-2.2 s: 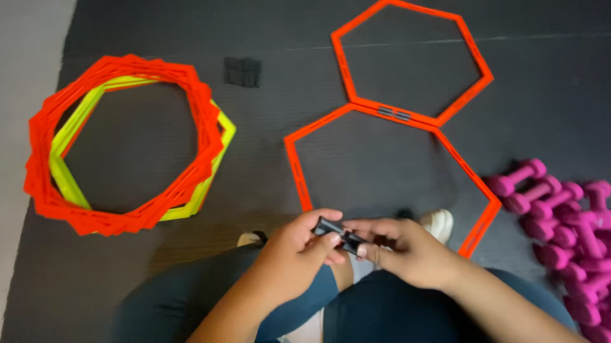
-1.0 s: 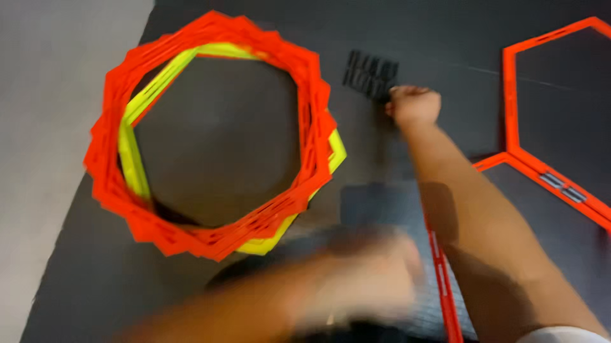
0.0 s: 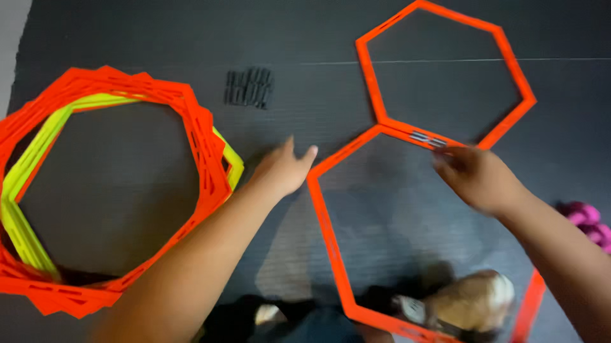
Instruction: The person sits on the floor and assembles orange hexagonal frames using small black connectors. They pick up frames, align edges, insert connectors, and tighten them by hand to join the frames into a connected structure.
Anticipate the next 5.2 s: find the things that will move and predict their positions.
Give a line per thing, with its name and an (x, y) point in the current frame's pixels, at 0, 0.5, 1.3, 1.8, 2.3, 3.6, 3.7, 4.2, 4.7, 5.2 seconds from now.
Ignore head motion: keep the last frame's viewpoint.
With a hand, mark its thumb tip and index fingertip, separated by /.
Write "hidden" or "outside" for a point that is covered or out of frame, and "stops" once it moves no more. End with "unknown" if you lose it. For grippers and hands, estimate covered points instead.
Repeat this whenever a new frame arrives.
orange hexagonal frame: (445, 76) (428, 86) (356, 130) (356, 119) (388, 144) (414, 151) (418, 155) (419, 156) (420, 156) (423, 166)
orange hexagonal frame: (430, 243) (409, 234) (603, 60) outside (197, 242) (197, 307) (219, 304) (241, 296) (241, 300) (252, 311)
black connector clip: (419, 137) (403, 146) (341, 187) (358, 189) (337, 180) (358, 181) (362, 183) (361, 188) (361, 193) (362, 199)
black connector clip: (436, 143) (419, 155) (360, 201) (372, 208) (351, 197) (372, 201) (376, 199) (375, 207) (377, 212) (380, 215)
left hand: (314, 148)/(287, 138) (317, 181)/(315, 182) (334, 195)/(348, 168) (376, 202)/(381, 167) (348, 188)/(353, 178) (386, 201)/(381, 190) (384, 203)/(378, 192) (390, 220)/(378, 200) (392, 224)/(378, 207) (398, 228)/(385, 214)
right hand: (434, 168)/(429, 156) outside outside unknown

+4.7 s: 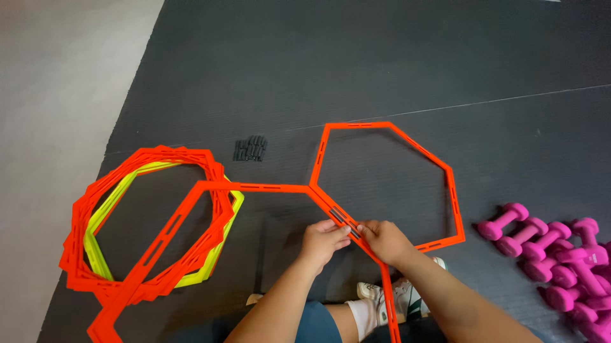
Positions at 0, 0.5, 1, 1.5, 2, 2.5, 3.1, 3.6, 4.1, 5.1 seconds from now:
orange hexagonal frame: (387, 187) (392, 194) (389, 194) (390, 188) (418, 152) (444, 156) (434, 164) (431, 163) (429, 159) (442, 157)
orange hexagonal frame: (244, 300) (254, 311) (247, 310) (250, 291) (288, 224) (315, 205) (311, 223) (310, 222) (311, 218) (309, 213)
black connector clip: (337, 216) (340, 222) (338, 221) (338, 210) (363, 161) (378, 158) (366, 172) stops
black connector clip: (353, 232) (357, 234) (356, 235) (354, 224) (375, 173) (386, 171) (376, 185) stops
left hand: (350, 228)/(343, 220) (354, 231)/(348, 225) (355, 230)/(350, 225) (357, 243)/(342, 228) (311, 315)/(316, 282) (296, 248)/(302, 273) (354, 221)/(353, 226) (379, 181)/(369, 181) (381, 181)/(369, 179) (381, 188)/(377, 185)
right hand: (356, 225)/(352, 227) (360, 236)/(359, 232) (353, 240)/(353, 234) (358, 223)/(356, 224) (381, 173)/(378, 176) (390, 171)/(392, 173) (382, 186)/(378, 184) (380, 188)/(378, 188) (382, 187)/(381, 186) (379, 192)/(379, 191)

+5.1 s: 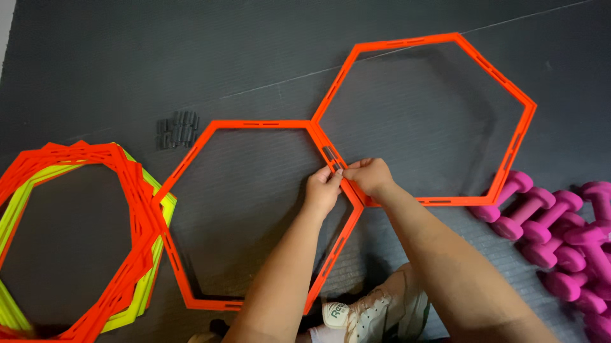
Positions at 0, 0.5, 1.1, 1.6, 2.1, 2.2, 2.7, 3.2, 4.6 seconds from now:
orange hexagonal frame: (424, 122) (408, 131) (417, 129) (416, 130) (417, 128) (417, 129) (439, 109) (421, 142) (415, 132)
orange hexagonal frame: (258, 214) (257, 219) (260, 215) (261, 216) (260, 216) (261, 216) (259, 213) (256, 214) (260, 228)
black connector clip: (329, 153) (326, 156) (332, 157) (333, 158) (334, 158) (333, 158) (335, 157) (332, 158) (340, 168)
black connector clip: (339, 170) (336, 171) (342, 172) (342, 173) (343, 173) (343, 173) (344, 173) (339, 174) (352, 184)
left hand: (347, 170)/(344, 164) (343, 169)/(339, 161) (348, 176)/(344, 167) (349, 174)/(345, 167) (350, 175)/(346, 166) (350, 174)/(345, 166) (350, 176)/(344, 166) (351, 173)/(345, 166) (361, 182)/(359, 178)
right hand: (344, 177)/(345, 174) (343, 178)/(345, 174) (347, 178)/(352, 178) (343, 169)/(346, 166) (340, 171)/(346, 166) (342, 171)/(346, 167) (344, 172)/(346, 169) (340, 173)/(342, 170) (356, 195)/(360, 190)

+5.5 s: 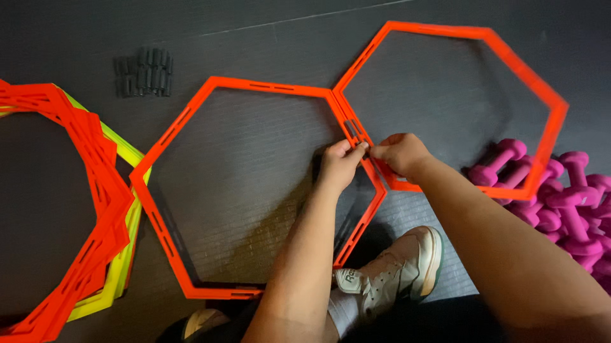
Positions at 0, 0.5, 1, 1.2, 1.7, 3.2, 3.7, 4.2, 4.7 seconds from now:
orange hexagonal frame: (449, 110) (438, 102) (440, 100) (443, 99) (455, 107) (444, 113) (441, 115) (478, 124) (445, 120)
black connector clip: (351, 129) (351, 130) (353, 129) (355, 129) (355, 132) (354, 135) (356, 138) stops
black connector clip: (363, 148) (363, 150) (364, 152) (366, 151) (369, 152) (363, 156) (366, 160) stops
left hand: (367, 145)/(366, 141) (371, 148)/(369, 144) (371, 148)/(368, 145) (372, 149)/(369, 146) (376, 151)/(372, 147) (364, 126)/(356, 122) (366, 131)/(362, 129) (367, 137)/(364, 134) (370, 137)/(366, 133)
right hand: (371, 153)/(377, 155) (364, 139)/(369, 136) (365, 143)/(369, 138) (366, 144)/(369, 140) (369, 144)/(374, 139) (367, 140)/(368, 137) (365, 144)/(367, 141) (362, 134)/(371, 138) (360, 128)/(365, 128)

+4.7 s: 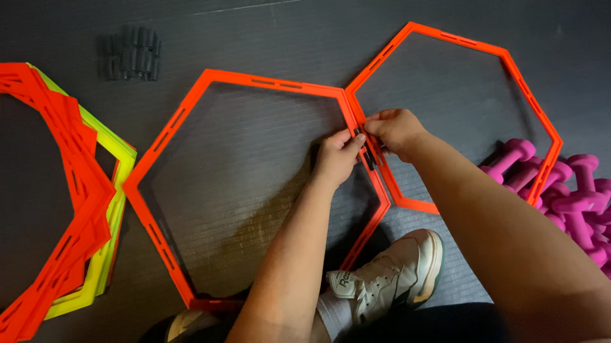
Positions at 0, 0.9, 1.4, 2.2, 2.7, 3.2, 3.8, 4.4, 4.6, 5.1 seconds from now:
orange hexagonal frame: (453, 119) (465, 109) (495, 79) (240, 114) (131, 159) outside stops
orange hexagonal frame: (257, 191) (286, 176) (426, 261) (426, 261) (426, 261) (298, 203) (301, 211) hidden outside (324, 298)
black connector clip: (360, 135) hidden hidden (544, 291) (544, 291) (394, 184) (424, 162) hidden hidden outside
black connector clip: (369, 160) hidden hidden (541, 318) (541, 318) (500, 270) (440, 202) hidden hidden hidden
left hand: (372, 135)/(368, 130) (379, 144)/(375, 146) (316, 122)/(336, 127) (83, 210)/(83, 197) outside outside outside (443, 331)/(411, 223) (364, 284)/(346, 204) (339, 259)/(317, 197)
right hand: (362, 124)/(367, 124) (374, 121)/(371, 131) (399, 205)/(391, 189) (379, 185)/(382, 180) (247, 179)/(272, 167) (372, 182)/(388, 169) (396, 166)/(411, 156) outside (414, 334)/(414, 323) (369, 288)/(381, 278)

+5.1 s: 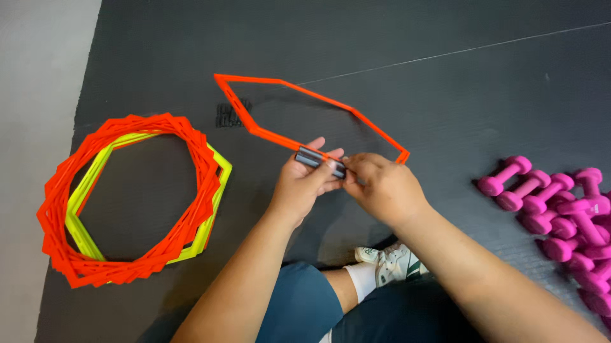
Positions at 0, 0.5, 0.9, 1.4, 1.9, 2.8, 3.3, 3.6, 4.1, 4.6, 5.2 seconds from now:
orange hexagonal frame: (311, 129) (324, 143) (328, 146) (330, 146) (331, 149) (346, 154) (351, 152) (352, 152) (359, 153) (364, 157) (370, 160)
black connector clip: (309, 157) (302, 192) (307, 198) (313, 202) (313, 205) (317, 214) (321, 208) (324, 210) (329, 212) (332, 212) (334, 214)
black connector clip: (335, 169) (325, 199) (330, 204) (335, 206) (336, 209) (338, 223) (341, 219) (344, 220) (346, 222) (353, 222) (355, 224)
left hand: (331, 162)/(323, 141) (325, 194)/(319, 181) (333, 202)/(325, 191) (340, 207)/(332, 196) (341, 212)/(334, 202) (339, 221)/(333, 212) (344, 220)/(335, 207) (348, 225)/(339, 209) (350, 227)/(345, 218) (333, 213)/(327, 204) (335, 214)/(330, 203)
right hand: (345, 172)/(351, 168) (331, 200)/(334, 196) (339, 206)/(339, 196) (344, 212)/(342, 205) (347, 214)/(344, 208) (345, 226)/(343, 221) (341, 217)/(335, 213) (343, 218)/(337, 213) (343, 219)/(338, 214) stops

